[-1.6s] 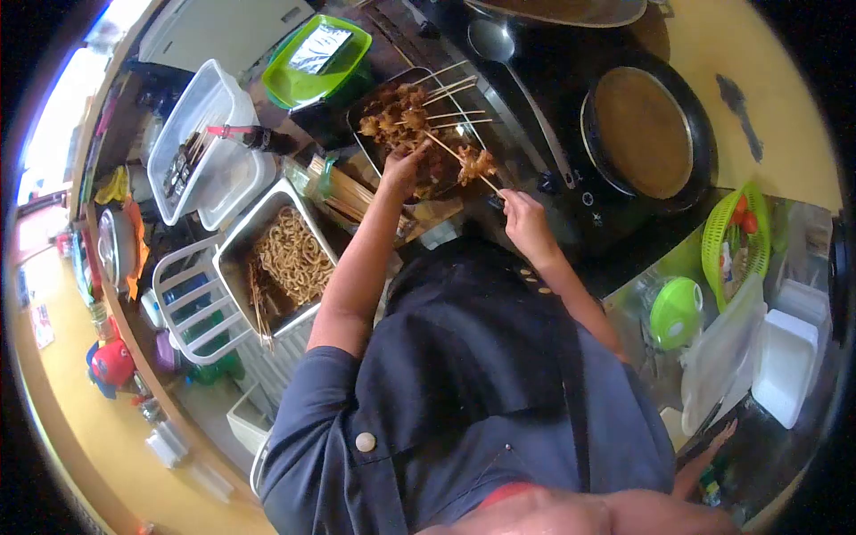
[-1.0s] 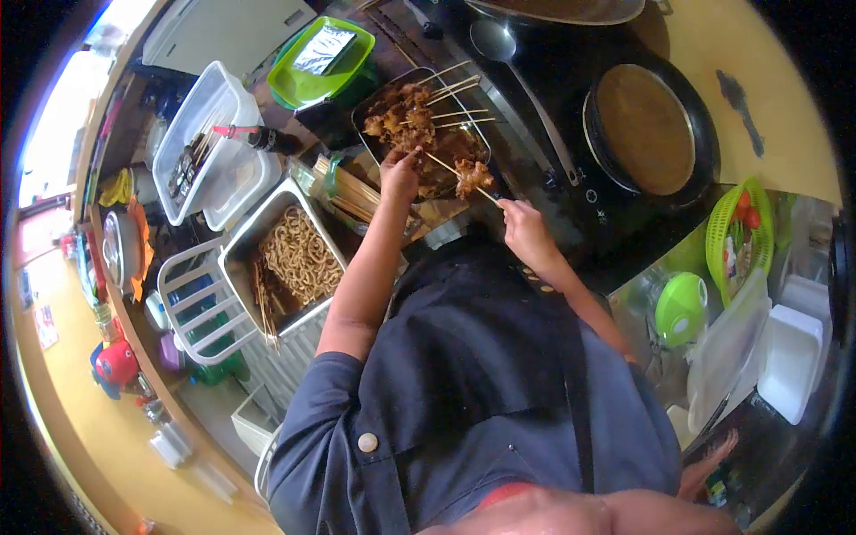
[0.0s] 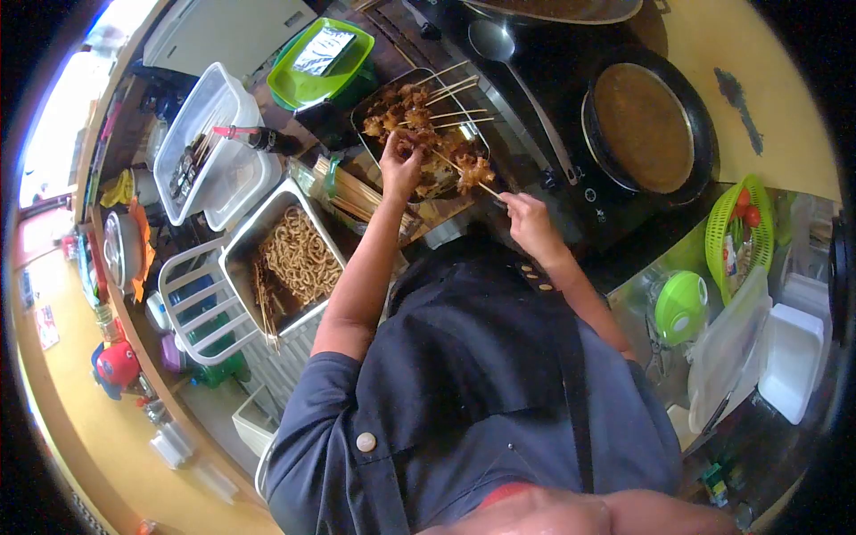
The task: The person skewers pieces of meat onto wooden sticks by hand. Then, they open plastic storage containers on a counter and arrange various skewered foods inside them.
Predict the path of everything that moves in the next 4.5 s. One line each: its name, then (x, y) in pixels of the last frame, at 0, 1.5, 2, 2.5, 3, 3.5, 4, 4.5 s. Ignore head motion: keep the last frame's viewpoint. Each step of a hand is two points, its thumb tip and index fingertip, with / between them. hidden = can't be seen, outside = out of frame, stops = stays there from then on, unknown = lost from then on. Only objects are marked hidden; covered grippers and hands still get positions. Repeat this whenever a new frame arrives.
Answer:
wooden skewer with meat: (467, 174) (450, 154) (446, 157) (460, 150) (470, 158) (464, 170) stops
marinated meat piece: (412, 143) (444, 143) (441, 147) (447, 138) (459, 149) (453, 161) stops
left hand: (423, 142)/(415, 137) (428, 146)/(433, 139) (429, 143)/(427, 135) (421, 173)/(414, 162) (428, 162)/(424, 155) (409, 144)/(412, 133) (418, 150)/(422, 133) (424, 146)/(416, 135)
right hand: (514, 209)/(503, 197) (496, 190)/(485, 180) (488, 196)/(480, 185) (504, 190)/(497, 178) (517, 199)/(508, 186) (516, 210)/(506, 198) stops

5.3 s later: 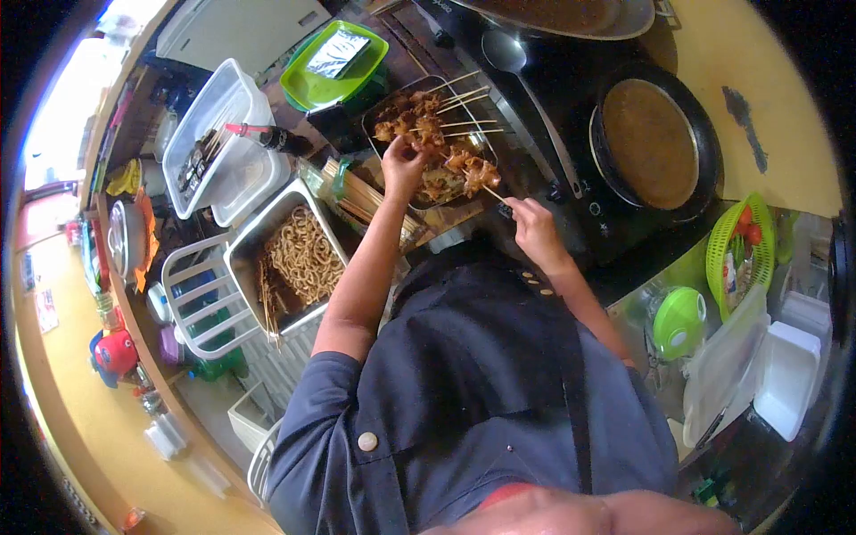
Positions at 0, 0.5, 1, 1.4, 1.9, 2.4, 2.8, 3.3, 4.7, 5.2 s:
marinated meat piece: (416, 146) (435, 145) (429, 146) (424, 150) (427, 154) (421, 154) (426, 158) (433, 152) (437, 153) (429, 154)
left hand: (428, 145)/(420, 142) (426, 146)/(429, 140) (432, 153)/(421, 133) (427, 153)/(415, 136) (422, 152)/(423, 143) (425, 158)/(426, 146) (430, 158)/(430, 147) (432, 158)/(436, 148) (427, 158)/(431, 147) (426, 156)/(422, 141)

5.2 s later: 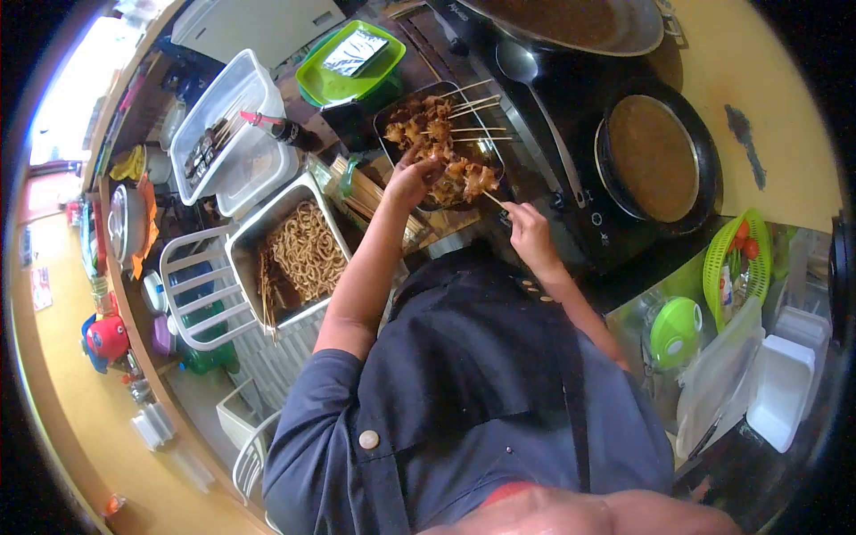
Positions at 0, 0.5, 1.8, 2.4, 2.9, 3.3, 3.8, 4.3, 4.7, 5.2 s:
wooden skewer with meat: (471, 178) (465, 179) (437, 104) (449, 112) stops
wooden skewer with meat: hidden hidden hidden hidden hidden hidden (513, 232) (510, 213) (495, 201) (487, 203)
left hand: (435, 158)/(433, 144) (433, 156)/(428, 147) (441, 171)/(441, 163) (436, 183)/(439, 173) (429, 179)/(430, 173) (440, 195)/(445, 189) (448, 177)/(446, 171) (458, 179)/(452, 163) (459, 169)/(465, 163) (451, 166)/(447, 165)
right hand: (517, 217)/(508, 205) (513, 216)/(502, 205) (473, 92)/(461, 91) (441, 198)/(437, 198) (377, 205)/(361, 198) (401, 235)/(401, 225) (551, 277)/(547, 270) (537, 251)/(537, 248) (524, 239)/(521, 229) (518, 241)/(515, 234)

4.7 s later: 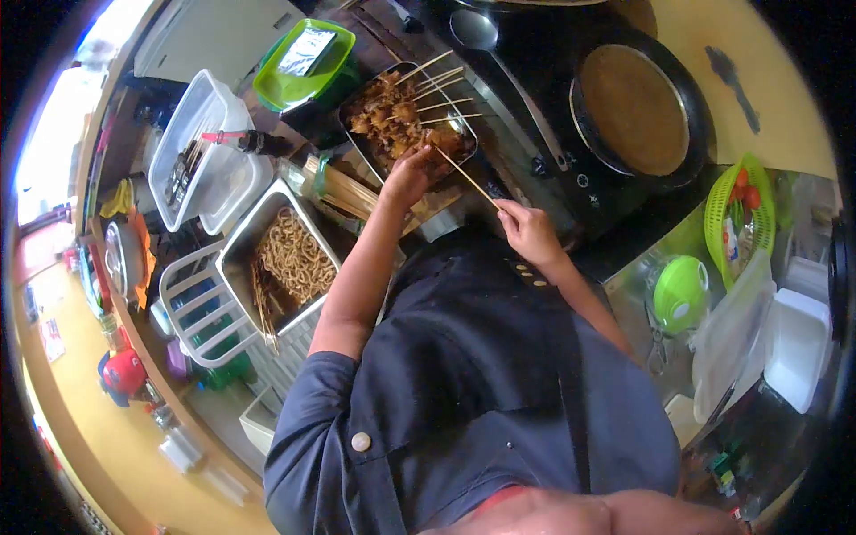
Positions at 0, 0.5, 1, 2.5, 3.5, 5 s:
wooden skewer with meat: (467, 177) (458, 181) (458, 179) (454, 169) (425, 139) (455, 151)
marinated meat piece: (427, 151) (415, 154) (412, 151) (424, 136) (441, 145) (471, 160)
left hand: (428, 149)/(433, 142) (419, 147)/(415, 147) (421, 148)/(417, 144) (408, 136)/(419, 128) (432, 149)/(440, 142) (409, 150)/(408, 144)
right hand: (503, 212)/(499, 203) (497, 215)/(494, 208) (492, 212)/(488, 203) (496, 204)/(490, 194) (458, 172)/(461, 173) (491, 187)/(492, 186)

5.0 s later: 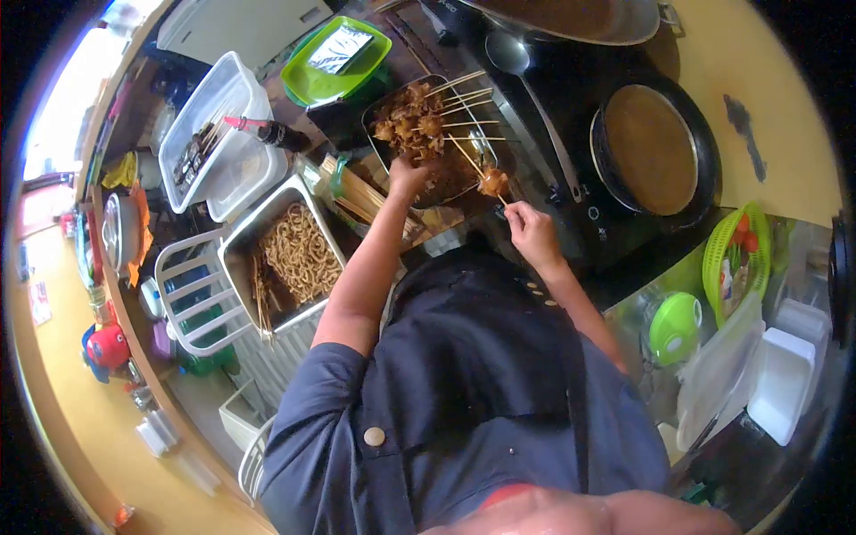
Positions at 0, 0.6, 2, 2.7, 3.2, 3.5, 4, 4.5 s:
wooden skewer with meat: (479, 171) (465, 190) (471, 180) (462, 168) (464, 146) (480, 146) (483, 177) (472, 184)
marinated meat piece: (494, 182) (477, 198) (484, 190) (477, 179) (479, 157) (494, 160) (495, 188) (486, 194)
marinated meat piece: hidden (421, 154) (443, 144) (459, 155) (457, 134) (478, 137) (478, 169) (466, 175)
left hand: (430, 164)/(429, 157) (424, 152)/(421, 150) (430, 144)/(438, 137) (453, 157)/(454, 146) (447, 142)/(448, 140) (470, 176)/(466, 162) (434, 153)/(442, 149) (429, 155)/(429, 150)
right hand: (510, 211)/(510, 210) (498, 224)/(501, 224) (506, 219)/(506, 211) (496, 209)/(495, 201) (497, 187)/(497, 184) (509, 190)/(509, 186) (515, 216)/(514, 213) (508, 220)/(507, 217)

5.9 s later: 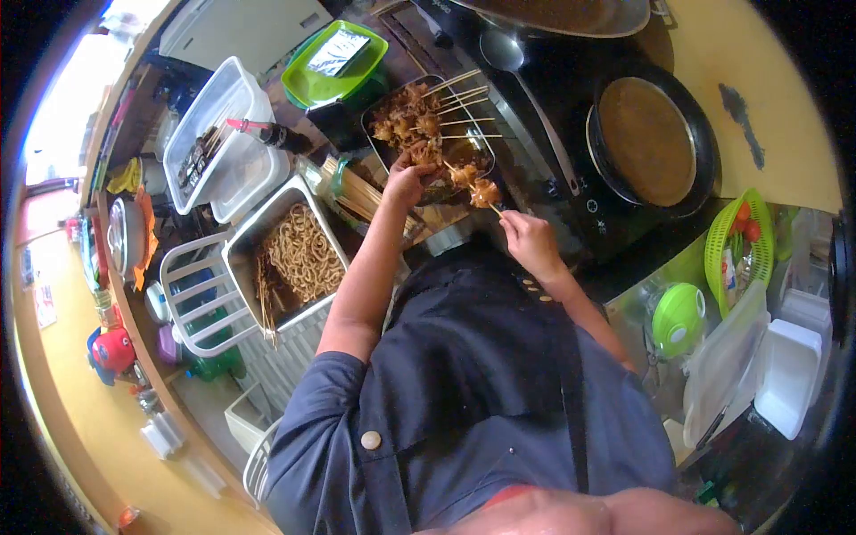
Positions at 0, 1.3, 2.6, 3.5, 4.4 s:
marinated meat piece: (423, 156) (421, 148) (431, 145) stops
left hand: (431, 162)/(424, 142) (422, 142)/(426, 136) (431, 149)/(428, 141) (433, 141)/(429, 134) (433, 150)/(439, 141)
right hand: (505, 221)/(506, 218) (502, 218)/(501, 211) (516, 218)/(514, 210) (513, 214)/(513, 205) (514, 207)/(512, 198)

